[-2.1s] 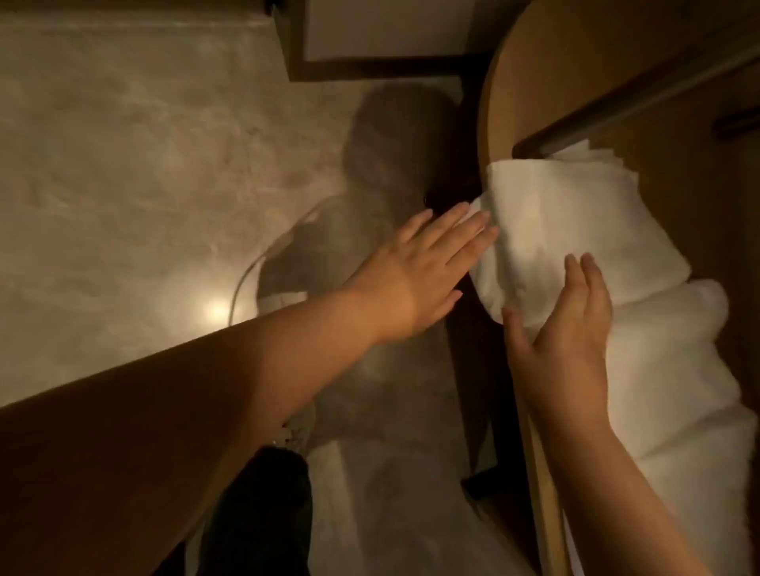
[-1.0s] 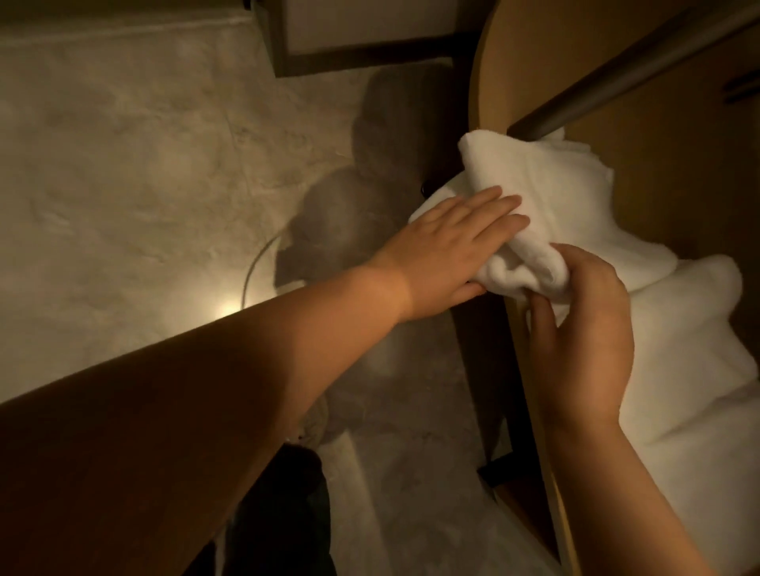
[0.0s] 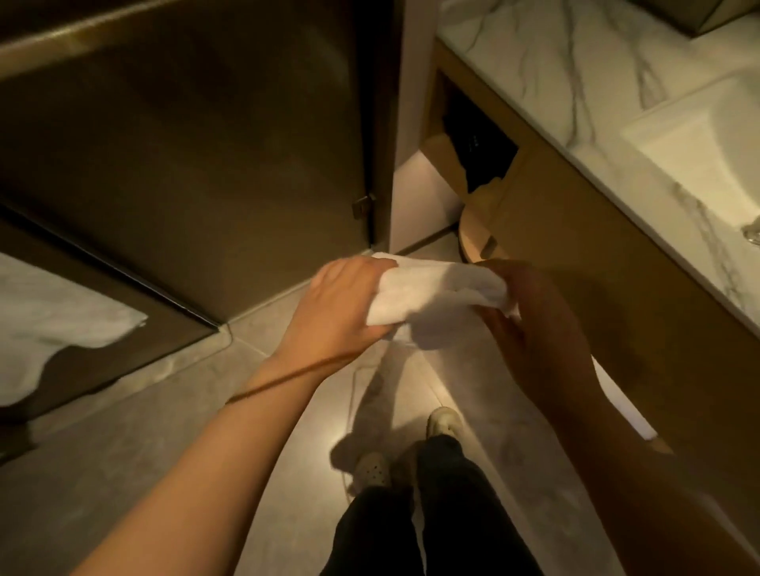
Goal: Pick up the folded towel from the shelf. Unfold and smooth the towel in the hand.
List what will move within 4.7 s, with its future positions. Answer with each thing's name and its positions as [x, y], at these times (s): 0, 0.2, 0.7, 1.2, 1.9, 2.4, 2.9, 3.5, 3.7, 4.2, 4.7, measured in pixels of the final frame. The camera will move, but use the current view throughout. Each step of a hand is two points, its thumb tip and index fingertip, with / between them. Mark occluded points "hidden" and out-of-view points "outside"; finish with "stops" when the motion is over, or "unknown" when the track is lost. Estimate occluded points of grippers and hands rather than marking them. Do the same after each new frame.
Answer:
white towel: [433, 299] [465, 345] outside hidden hidden hidden hidden hidden hidden hidden hidden
left hand: [404, 323]/[398, 267] [406, 357]/[411, 295] outside unknown
right hand: [475, 306]/[473, 275] [528, 351]/[538, 295] unknown

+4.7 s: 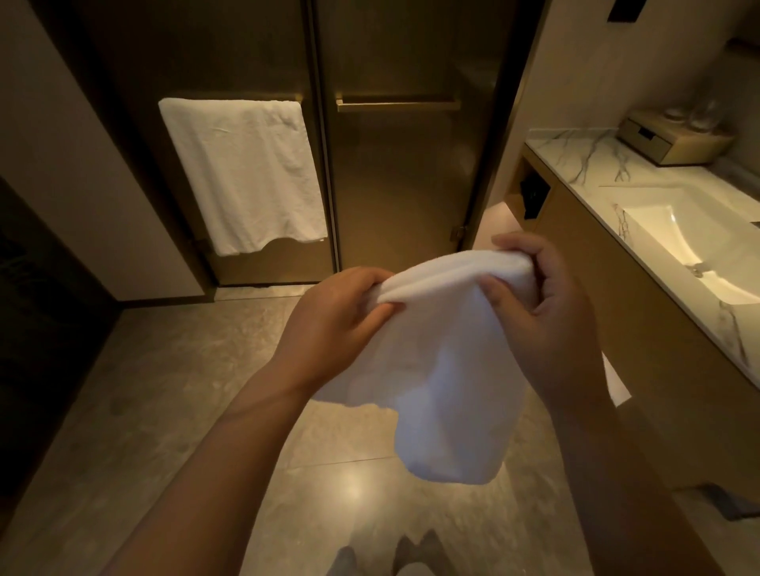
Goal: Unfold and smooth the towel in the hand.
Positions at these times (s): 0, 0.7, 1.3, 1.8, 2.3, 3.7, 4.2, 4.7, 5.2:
white towel: [442, 362] [417, 355] [410, 358] [398, 353] [400, 370] [399, 361] [393, 378] [396, 384] [421, 366]
left hand: [397, 300]/[398, 282] [408, 295]/[402, 281] [412, 296]/[413, 274] [414, 284]/[412, 267] [397, 288]/[404, 271] [358, 265]/[369, 256] [393, 307]/[407, 302] [391, 313]/[392, 314] [408, 344]/[404, 342]
right hand: [476, 277]/[495, 241] [448, 305]/[448, 273] [431, 302]/[429, 280] [418, 295]/[429, 290] [391, 327]/[406, 284] [460, 326]/[470, 294] [402, 310]/[399, 306] [413, 286]/[404, 280] [461, 253]/[449, 251]

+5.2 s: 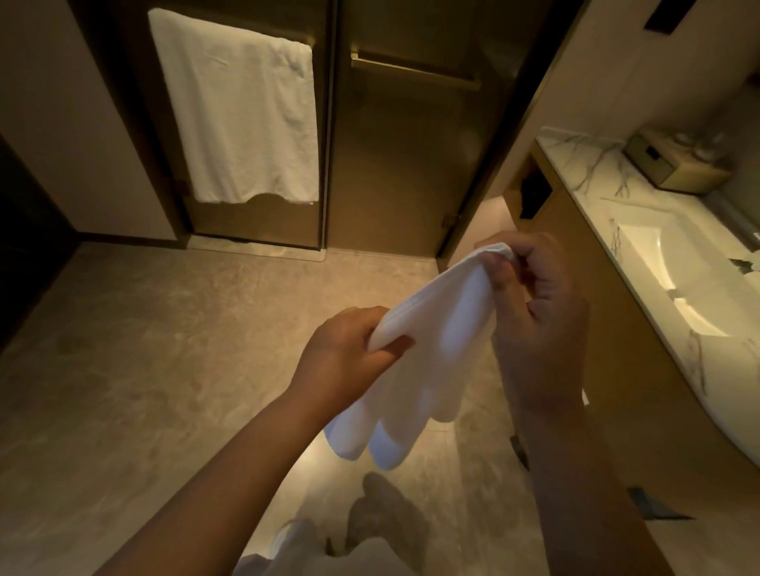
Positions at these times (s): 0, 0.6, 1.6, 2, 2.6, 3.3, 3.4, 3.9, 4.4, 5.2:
white towel: [425, 362] [402, 382] [414, 362] [409, 354] [398, 356] [427, 351] [423, 355] [411, 353] [417, 361] [388, 351]
left hand: [410, 335]/[404, 332] [417, 331]/[406, 311] [373, 342]/[376, 326] [403, 321]/[406, 295] [378, 323]/[384, 280] [381, 313]/[388, 268] [379, 311]/[390, 264] [389, 268]/[374, 226] [367, 259]/[388, 254] [350, 221]/[370, 212]
right hand: [496, 250]/[483, 245] [489, 292]/[503, 259] [519, 284]/[513, 264] [433, 325]/[436, 278] [427, 302]/[420, 288] [494, 292]/[488, 276] [486, 295]/[480, 280] [475, 301]/[466, 284] [457, 307]/[454, 296] [427, 315]/[438, 306]

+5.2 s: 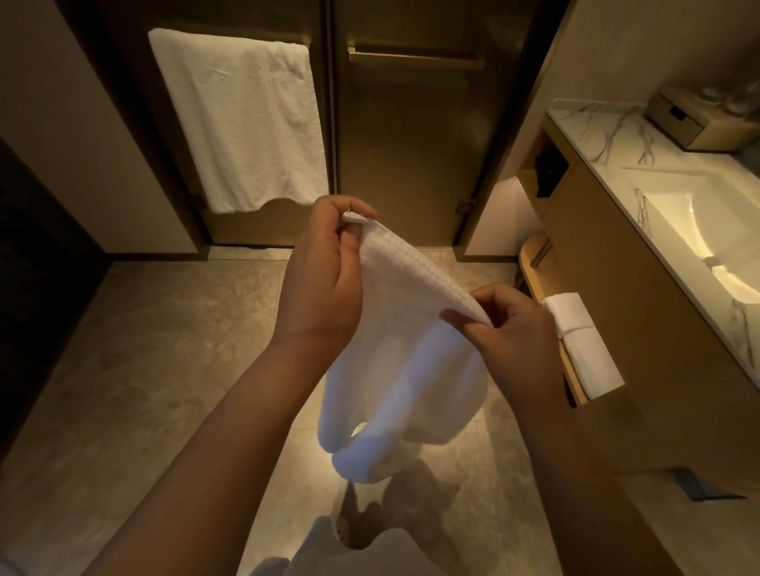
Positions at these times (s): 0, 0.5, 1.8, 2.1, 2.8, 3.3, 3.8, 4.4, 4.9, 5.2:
white towel: [404, 350] [412, 361] [383, 356] [395, 343] [404, 373] [390, 353] [403, 374] [386, 372] [406, 392] [414, 390]
left hand: [353, 222]/[373, 212] [362, 226]/[383, 215] [368, 240]/[366, 242] [363, 257]/[354, 223] [400, 260]/[404, 252] [385, 279]/[388, 239] [390, 266]/[399, 268] [404, 299]/[410, 251] [393, 280]/[401, 283] [409, 293]/[417, 280]
right hand: [442, 310]/[453, 300] [473, 330]/[466, 335] [440, 337]/[441, 342] [455, 287]/[444, 289] [439, 318]/[436, 323] [439, 291]/[428, 301] [431, 305]/[425, 308] [418, 304]/[413, 300] [457, 334]/[450, 337] [470, 323]/[457, 323]

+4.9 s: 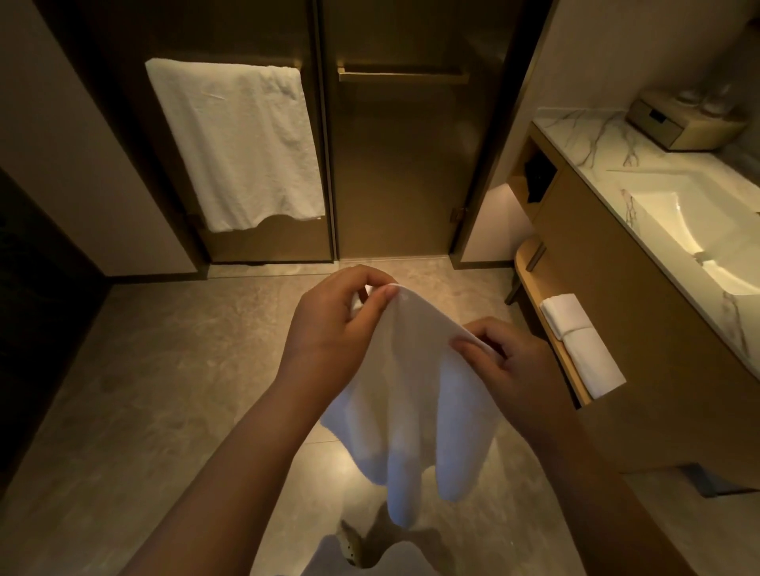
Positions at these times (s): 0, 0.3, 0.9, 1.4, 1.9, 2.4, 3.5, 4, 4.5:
white towel: [410, 392] [417, 390] [435, 402] [413, 361] [429, 373] [506, 415] [491, 393] [439, 293] [406, 244]
left hand: [393, 285]/[400, 287] [408, 296]/[415, 284] [416, 298]/[426, 301] [405, 273]/[415, 276] [412, 273]/[421, 276] [470, 314]/[443, 322] [470, 315]/[471, 316] [396, 242]/[398, 245] [358, 211]/[361, 214]
right hand: [456, 334]/[450, 337] [468, 322]/[455, 324] [458, 321]/[459, 318] [515, 348]/[511, 351] [537, 350]/[531, 351] [559, 345]/[551, 335] [506, 328]/[499, 325] [501, 269]/[500, 258] [477, 233]/[471, 233]

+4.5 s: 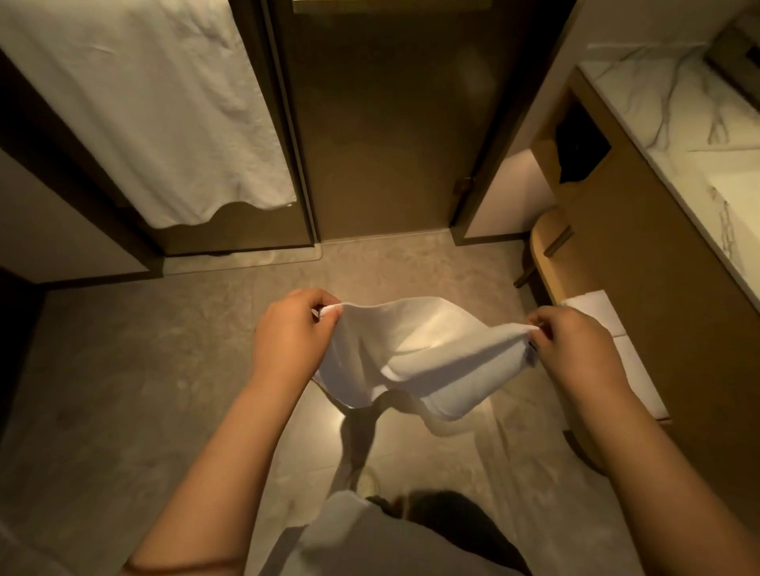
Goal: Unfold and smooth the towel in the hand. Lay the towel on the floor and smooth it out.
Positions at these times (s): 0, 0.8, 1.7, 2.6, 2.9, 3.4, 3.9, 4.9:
white towel: [418, 359] [447, 199] [389, 263] [386, 286] [388, 288] [385, 290] [382, 295] [385, 299]
left hand: [335, 305]/[342, 309] [364, 172]/[365, 173] [349, 269]/[350, 269] [366, 299]/[367, 296] [374, 305]/[375, 298] [369, 312]/[372, 306] [363, 321]/[363, 315] [370, 328]/[375, 309]
right hand: [532, 330]/[522, 327] [504, 164]/[499, 165] [432, 265]/[425, 264] [421, 281]/[421, 278] [418, 282]/[417, 282] [413, 292]/[411, 291] [403, 312]/[405, 311] [417, 320]/[411, 300]

